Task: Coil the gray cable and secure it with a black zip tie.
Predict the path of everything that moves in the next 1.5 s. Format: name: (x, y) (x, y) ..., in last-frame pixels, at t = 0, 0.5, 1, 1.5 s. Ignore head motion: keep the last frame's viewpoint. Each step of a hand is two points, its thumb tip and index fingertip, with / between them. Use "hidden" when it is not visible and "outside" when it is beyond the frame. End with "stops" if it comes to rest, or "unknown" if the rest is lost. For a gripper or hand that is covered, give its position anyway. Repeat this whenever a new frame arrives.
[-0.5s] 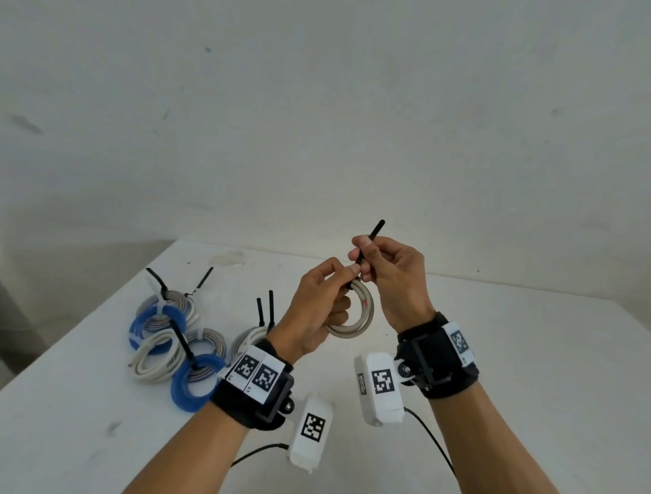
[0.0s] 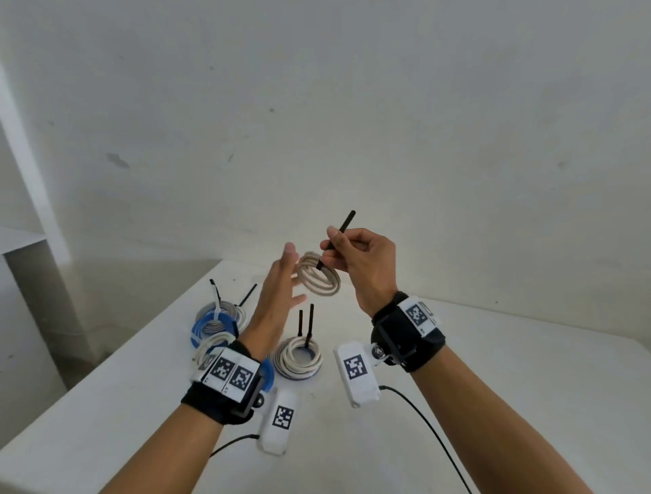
coiled gray cable with black zip tie: (318, 275) (285, 315) (271, 346) (276, 346)
left hand: (290, 245)/(307, 255) (291, 314)/(302, 302) (271, 342)/(278, 338) (264, 346)/(257, 336)
right hand: (334, 230)/(331, 242) (281, 288)/(288, 273) (281, 336)/(282, 335) (281, 341)/(296, 336)

